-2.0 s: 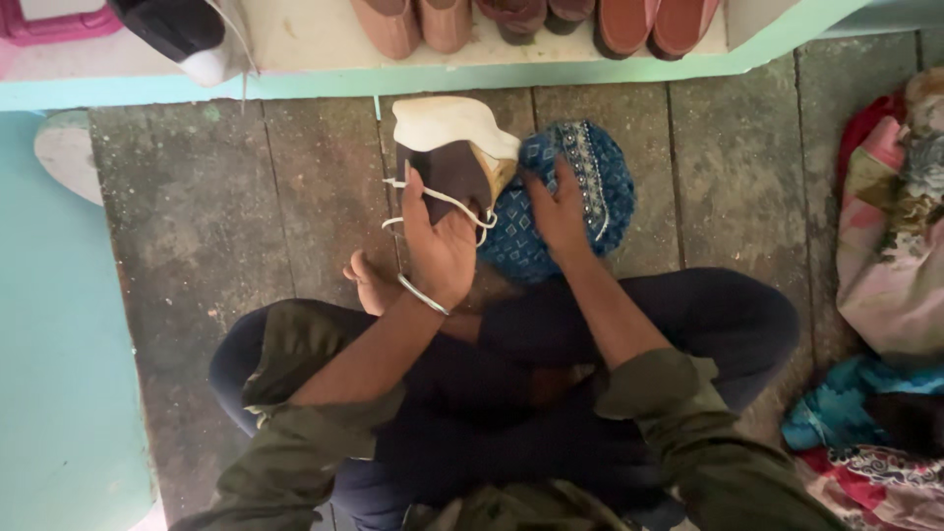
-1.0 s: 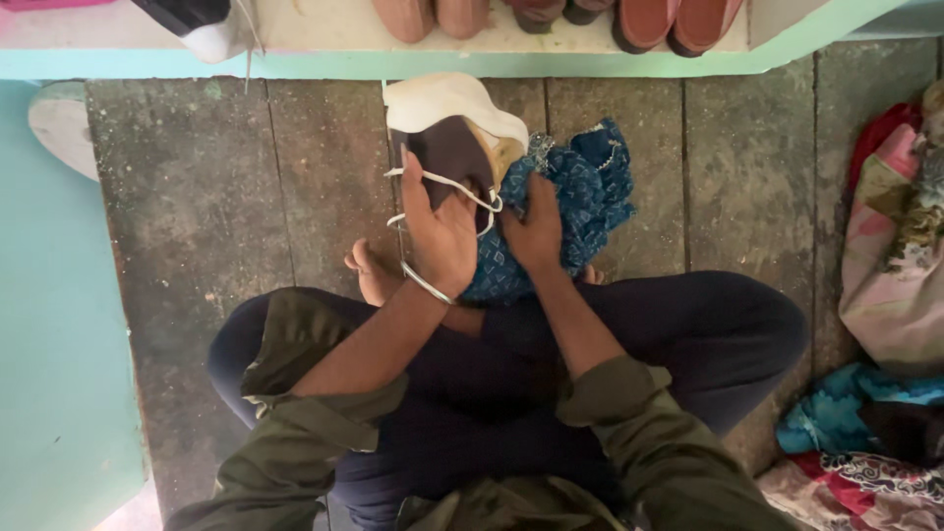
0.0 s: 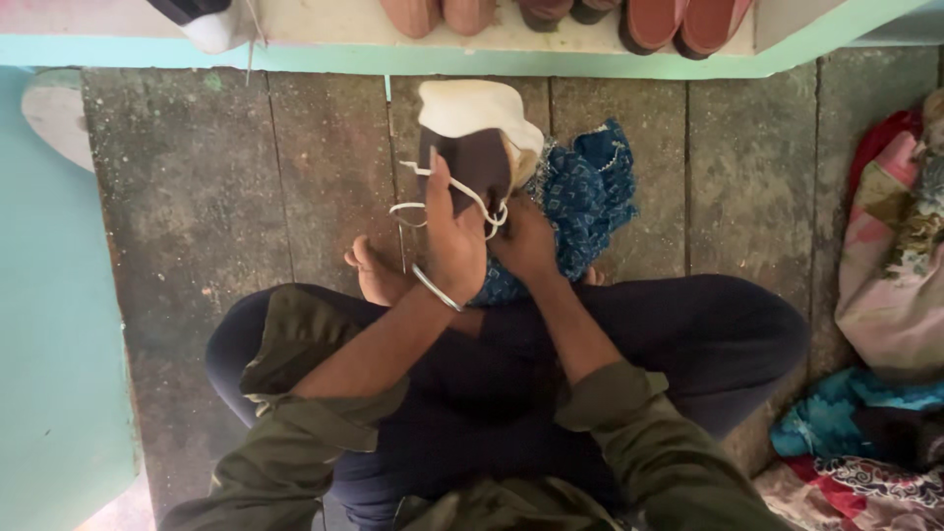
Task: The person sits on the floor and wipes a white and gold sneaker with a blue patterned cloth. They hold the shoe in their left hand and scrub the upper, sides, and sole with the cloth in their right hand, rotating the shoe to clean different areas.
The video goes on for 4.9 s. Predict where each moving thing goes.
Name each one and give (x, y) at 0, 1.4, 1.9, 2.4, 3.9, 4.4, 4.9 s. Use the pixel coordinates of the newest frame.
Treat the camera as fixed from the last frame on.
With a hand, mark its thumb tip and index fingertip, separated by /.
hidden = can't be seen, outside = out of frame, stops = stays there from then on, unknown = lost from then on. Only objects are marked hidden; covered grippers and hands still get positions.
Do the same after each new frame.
white and gold sneaker: (475, 148) (461, 143) (439, 141) (465, 146) (472, 139) (459, 142) (488, 146)
blue patterned cloth: (572, 204) (548, 222) (517, 164) (569, 206) (557, 194) (531, 168) (552, 207)
left hand: (455, 184)/(440, 149) (430, 171)/(436, 142) (446, 179)/(470, 149) (472, 201)/(434, 156) (439, 167)/(440, 141) (437, 162)/(451, 140) (457, 166)/(466, 140)
right hand: (497, 221)/(501, 198) (574, 182)/(582, 166) (481, 156)/(487, 120) (543, 194)/(556, 172) (590, 160)/(596, 148) (519, 175)/(542, 145) (576, 180)/(600, 169)

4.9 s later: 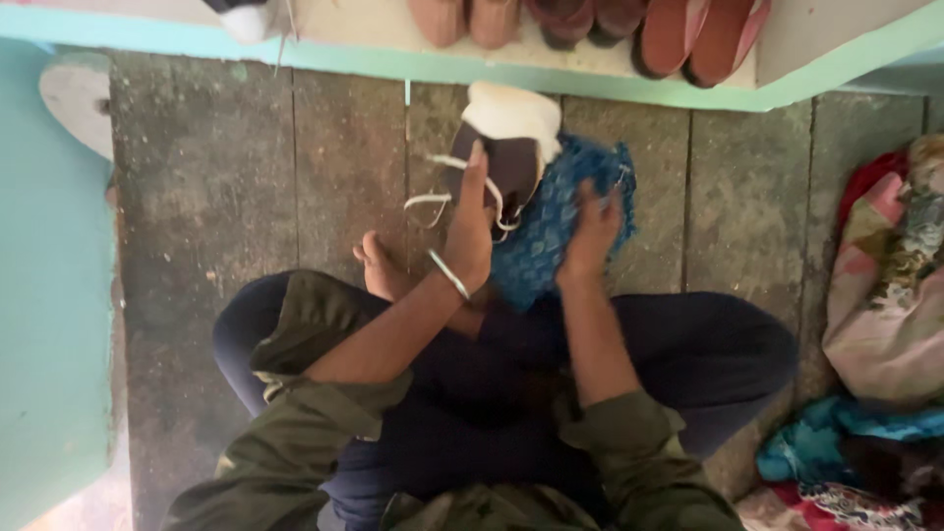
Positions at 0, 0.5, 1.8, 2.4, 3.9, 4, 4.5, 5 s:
white and gold sneaker: (504, 150) (471, 193) hidden (500, 220) (508, 230) (510, 231) (520, 167) (629, 133)
blue patterned cloth: (561, 214) (542, 188) (511, 202) (551, 225) (554, 220) (555, 227) (569, 253) (559, 288)
left hand: (475, 167)/(482, 144) (498, 179)/(513, 164) (478, 148)/(492, 168) (498, 145)/(508, 174) (500, 150)/(514, 168) (498, 149)/(519, 170) (552, 225)/(534, 197) (581, 285)/(591, 241)
right hand: (586, 188)/(607, 180) (545, 194)/(555, 162) (499, 228)/(523, 187) (569, 196)/(588, 172) (576, 239)/(587, 218) (577, 233)/(588, 210) (586, 224)/(563, 221) (575, 244)/(586, 215)

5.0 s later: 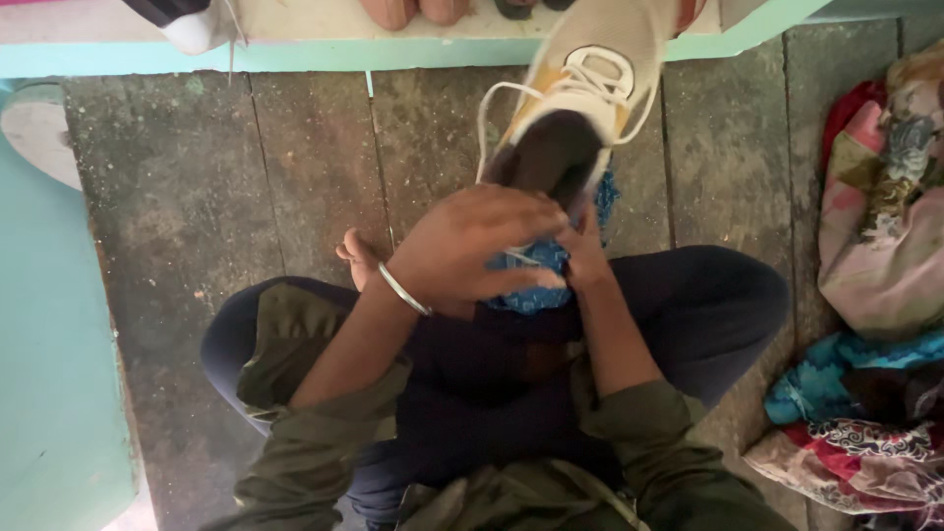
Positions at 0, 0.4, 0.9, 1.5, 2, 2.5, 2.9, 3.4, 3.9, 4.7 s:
white and gold sneaker: (578, 103) (541, 119) (476, 111) (444, 115) (441, 98) (434, 110) (437, 159) (473, 137) (469, 184) (461, 153)
blue patterned cloth: (543, 265) (547, 234) (541, 228) (539, 214) (552, 198) (642, 127) (467, 139) (667, 118) (570, 130) (536, 140)
left hand: (547, 266)/(552, 220) (413, 150)/(491, 142) (506, 198)/(506, 173) (513, 201)/(499, 177) (437, 179)/(331, 145) (373, 159)/(441, 124) (427, 182)/(468, 166) (475, 226)/(479, 192) (525, 270)/(522, 218) (484, 221)/(426, 174)
right hand: (553, 221)/(564, 189) (506, 235)/(530, 180) (528, 204)/(539, 175) (555, 188)/(569, 169) (633, 169)/(591, 151) (605, 165)/(586, 158) (481, 176)/(519, 129) (607, 141)/(643, 103) (561, 138)/(602, 104) (500, 214)/(552, 119)

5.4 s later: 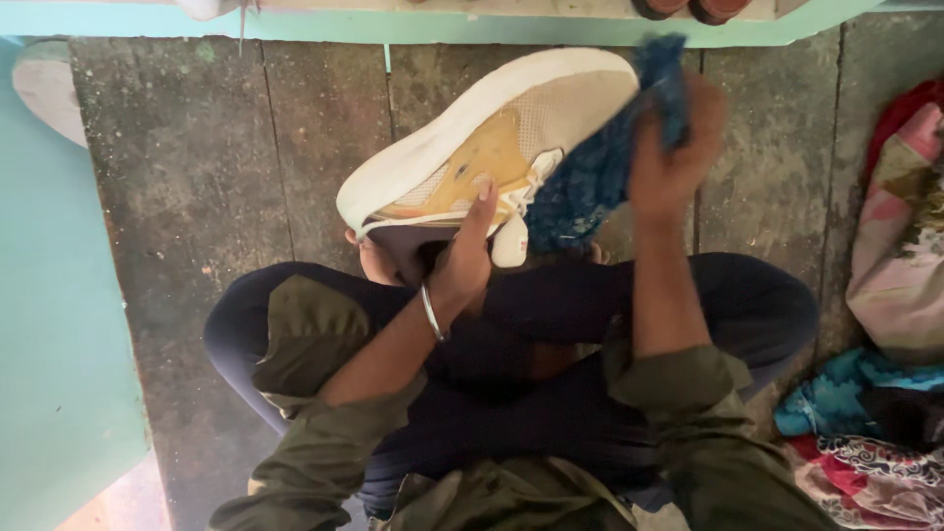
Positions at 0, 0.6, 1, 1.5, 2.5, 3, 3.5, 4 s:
white and gold sneaker: (484, 152) (464, 182) (457, 195) (465, 184) (468, 178) (462, 177) (468, 169) (469, 164)
blue patterned cloth: (608, 159) (600, 155) (572, 159) (592, 161) (597, 159) (590, 161) (592, 165) (590, 173)
left hand: (485, 197)/(509, 180) (527, 228)/(526, 193) (529, 224)/(528, 195) (523, 219)/(525, 203) (505, 220)/(513, 222) (501, 217)/(510, 213) (467, 206)/(484, 188) (441, 187)/(467, 156)
right hand: (655, 109)/(678, 76) (630, 108)/(632, 98) (577, 145)/(592, 117) (600, 120)/(609, 105) (617, 105)/(635, 98) (604, 120)/(634, 100) (608, 126)/(636, 108) (598, 140)/(626, 119)

